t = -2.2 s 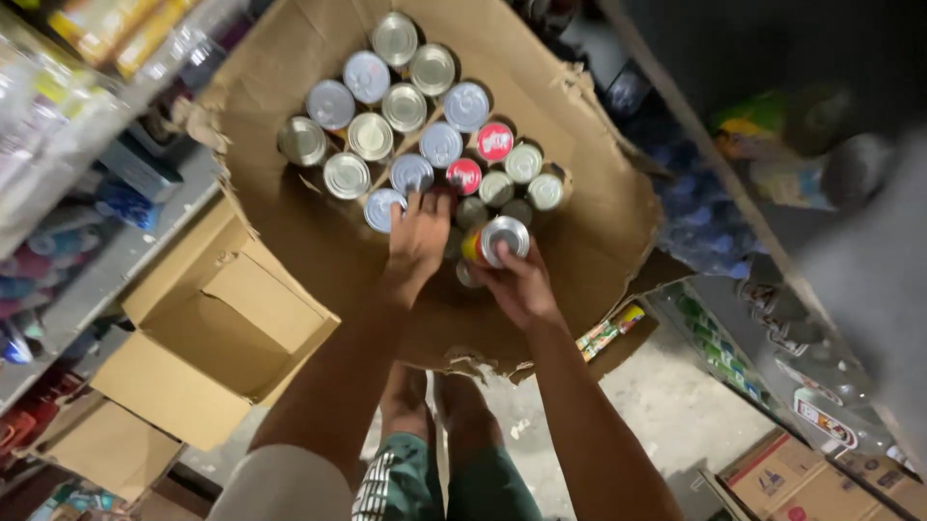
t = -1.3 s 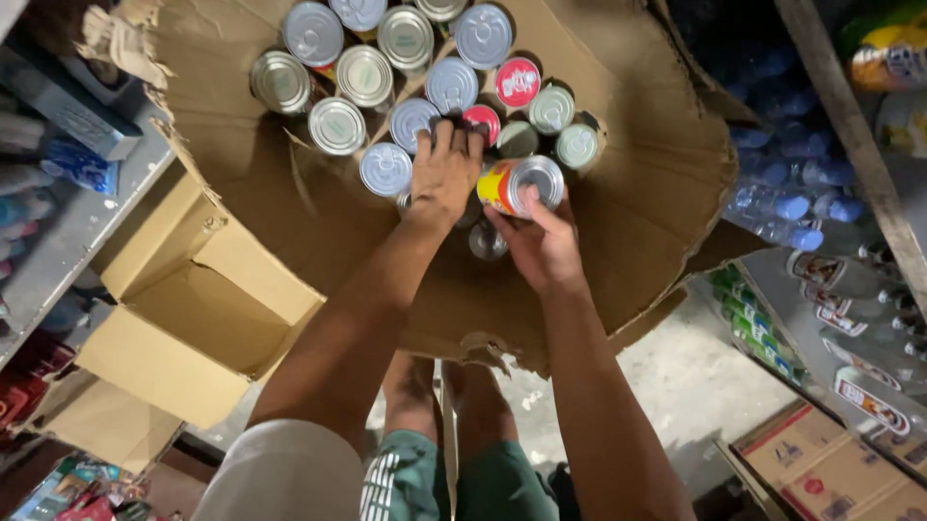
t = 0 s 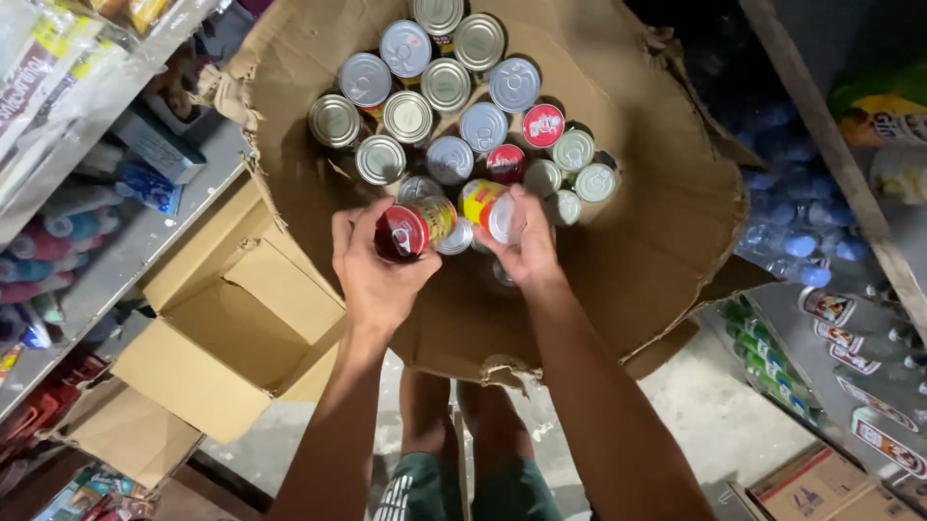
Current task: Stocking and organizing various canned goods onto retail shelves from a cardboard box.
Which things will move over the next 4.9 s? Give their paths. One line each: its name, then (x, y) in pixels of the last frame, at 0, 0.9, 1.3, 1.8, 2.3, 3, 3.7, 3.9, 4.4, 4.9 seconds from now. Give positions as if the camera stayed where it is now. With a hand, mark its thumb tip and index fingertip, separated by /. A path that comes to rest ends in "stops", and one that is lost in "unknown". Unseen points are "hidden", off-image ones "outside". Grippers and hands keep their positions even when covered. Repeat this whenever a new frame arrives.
yellow and red can with silver lid: (492, 210) (485, 204) (475, 197) stops
small can with red lid: (414, 229) (414, 225) (407, 225) (413, 229) (518, 251) (564, 209) (572, 215) (577, 218) (516, 271) (472, 288)
small green-labelled can: hidden hidden hidden hidden hidden (497, 233) (497, 233) (497, 233) (497, 233) (510, 260)
left hand: (427, 247)/(389, 200) (431, 247)/(396, 198) (423, 247)/(389, 201) (436, 251)/(398, 203) (537, 265)/(516, 213) (519, 163)/(531, 140) (524, 165)/(527, 144) (514, 161)/(525, 142) (547, 286)/(523, 250) (494, 296)/(466, 261)
right hand: (520, 189)/(504, 187) (512, 195)/(506, 182) (470, 179)/(487, 171) (501, 216)/(503, 203) (500, 270)/(514, 230) (531, 219)/(558, 198) (539, 225)/(575, 196) (542, 230)/(573, 202) (509, 284)/(516, 246) (500, 274)/(513, 241)

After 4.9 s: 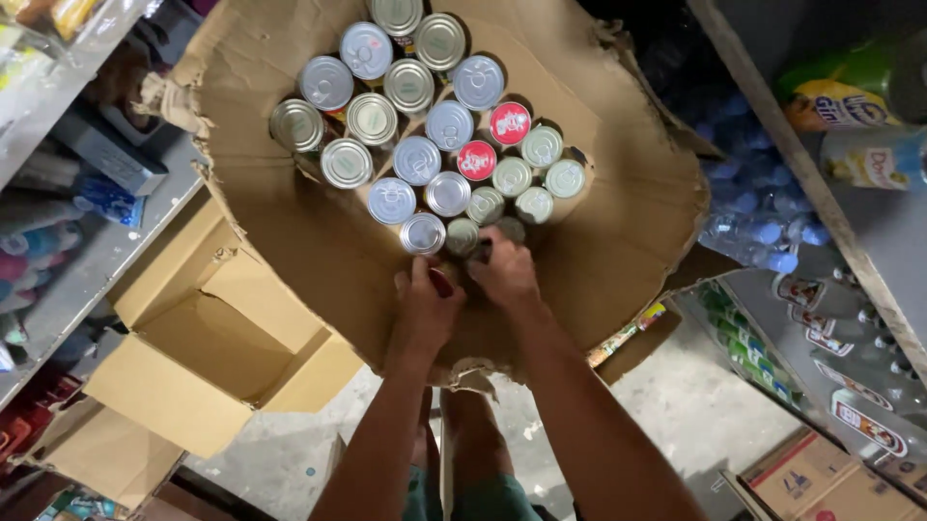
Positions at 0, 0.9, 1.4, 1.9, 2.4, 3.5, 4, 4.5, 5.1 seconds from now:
small can with red lid: (439, 282) (432, 276) (450, 259) (468, 242) (468, 232) (464, 252) (474, 238) stops
small green-labelled can: (479, 252) (471, 237) (527, 229) (523, 237) (525, 236) (531, 238) (549, 245) (507, 265) (500, 263)
white and blue Doreen milk can: (483, 262) (483, 262) (483, 262) (483, 262) (483, 262) (483, 262) (483, 250) (476, 261) (467, 273)
left hand: (461, 289)/(431, 255) (454, 267)/(409, 263) (470, 262)/(408, 249) (485, 249)/(428, 251) (479, 223)/(453, 223) (462, 249)/(441, 249) (512, 249)/(482, 263) (475, 268)/(462, 266) (480, 273)/(460, 256)
right hand: (469, 266)/(480, 233) (472, 262)/(497, 224) (530, 252)/(557, 227) (520, 261)/(554, 234) (520, 257)/(552, 236) (524, 256)/(560, 236) (534, 261)/(570, 238) (515, 277)/(532, 241) (499, 265)/(523, 238)

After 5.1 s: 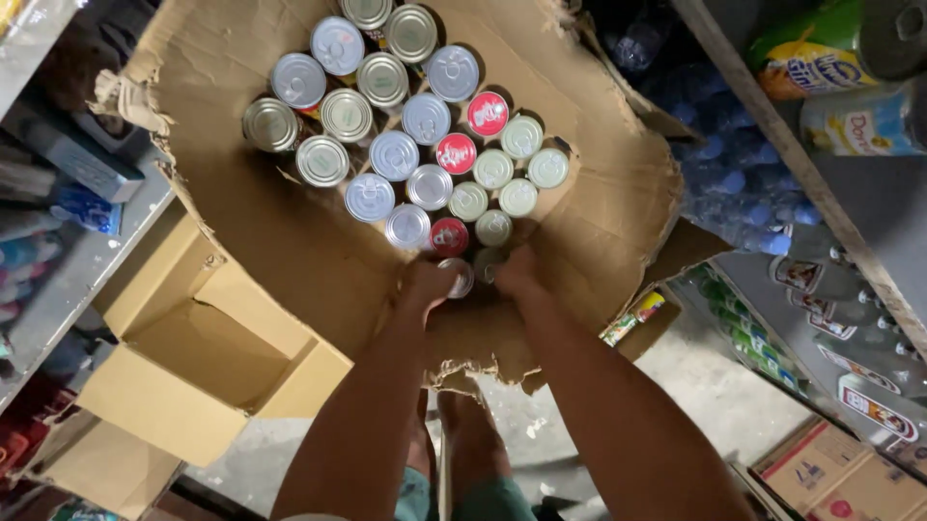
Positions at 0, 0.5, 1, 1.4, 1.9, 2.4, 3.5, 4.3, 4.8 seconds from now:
white and blue Doreen milk can: (455, 276) (454, 277) (458, 278) (465, 282) (502, 276) (500, 299) (511, 293) hidden hidden
left hand: (465, 276)/(445, 259) (440, 240)/(437, 252) (481, 293)/(430, 243) (477, 298)/(424, 247) (504, 300)/(483, 244) (455, 238)/(455, 224) (445, 250)/(451, 229) outside unknown
right hand: (488, 267)/(512, 239) (490, 269)/(495, 252) (486, 274)/(495, 261) (480, 271)/(489, 270) (510, 231)/(485, 257) (495, 258)/(487, 273) (502, 270)/(501, 277) outside unknown

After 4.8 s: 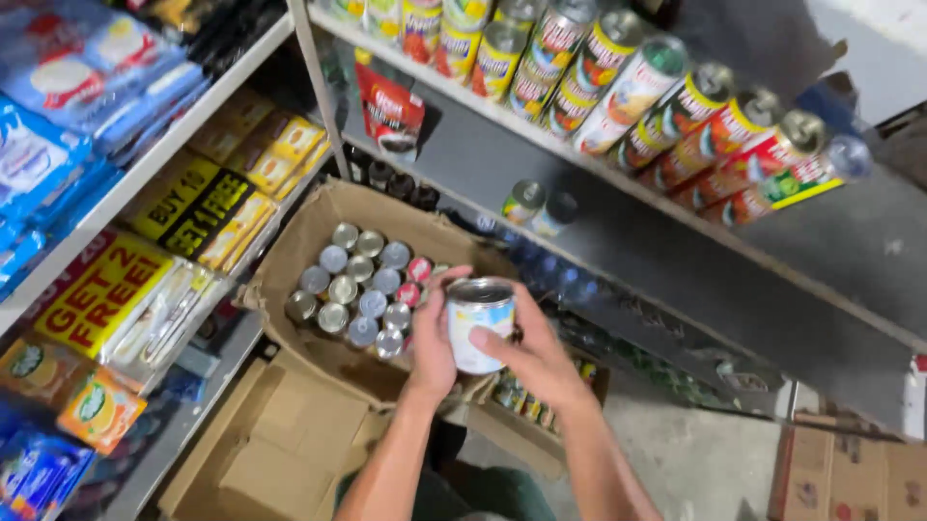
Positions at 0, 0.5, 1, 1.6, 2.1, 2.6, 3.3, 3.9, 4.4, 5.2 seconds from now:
white and blue Doreen milk can: (479, 326) (383, 326) (351, 241) (343, 221) stops
left hand: (427, 291)/(467, 276) (351, 322)/(372, 319) (330, 249)/(346, 245) (337, 231)/(345, 234) (338, 238)/(345, 238) (339, 247)/(349, 267) (344, 187)/(339, 169) outside outside outside
right hand: (473, 334)/(479, 291) (377, 352)/(384, 300) (352, 257)/(348, 222) (346, 239)/(340, 205) (350, 238)/(346, 205) (366, 256)/(367, 251) (343, 173)/(324, 170) outside outside outside

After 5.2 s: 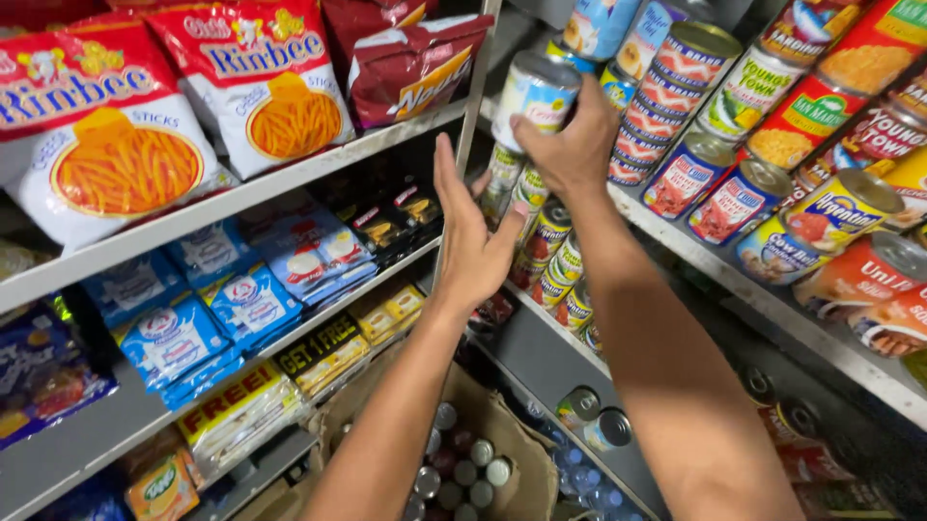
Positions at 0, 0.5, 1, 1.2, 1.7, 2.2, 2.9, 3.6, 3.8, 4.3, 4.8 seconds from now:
white and blue Doreen milk can: (536, 101) (438, 271) (394, 400) (397, 427) (393, 406) (389, 393) stops
left hand: (526, 204)/(448, 137) (379, 298)/(377, 270) (386, 406)/(363, 389) (388, 429)/(383, 423) (374, 406)/(383, 404) (381, 400)/(380, 393) (379, 403)/(375, 409) (421, 392)/(432, 386) (428, 367)/(443, 359) (463, 320)/(485, 314) (586, 356)/(601, 280)
right hand: (515, 119)/(553, 79) (418, 300)/(451, 246) (385, 418)/(396, 375) (392, 442)/(398, 405) (385, 421)/(403, 394) (386, 408)/(403, 390) (398, 416)/(410, 405) (446, 389)/(444, 380) (470, 372)/(467, 356) (523, 335)/(521, 310) (630, 274)/(532, 247)

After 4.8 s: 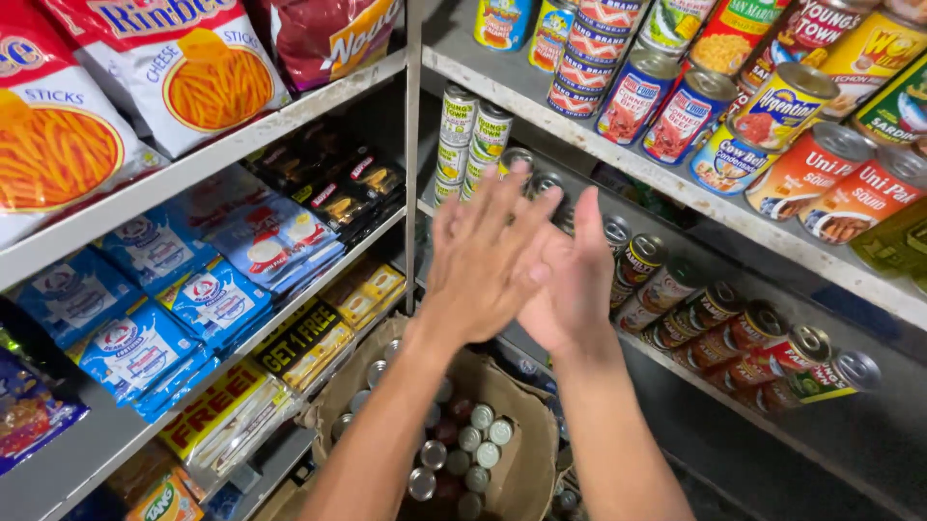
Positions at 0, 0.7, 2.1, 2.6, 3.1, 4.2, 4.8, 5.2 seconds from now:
light blue Master Chef can: hidden outside outside (458, 18) (447, 179) (378, 390) (366, 415) (356, 399)
left hand: (559, 279)/(563, 201) (490, 106)/(486, 48) outside (507, 79)/outside (479, 191)/(408, 124) (367, 400)/(364, 390) (368, 425)/(359, 417) (361, 413)/(348, 399)
right hand: (592, 190)/(490, 179) (440, 85)/(459, 55) (471, 19)/outside (451, 73)/outside (431, 195)/(440, 137) (370, 421)/(379, 381) (373, 425)/(379, 405) (377, 409)/(376, 395)

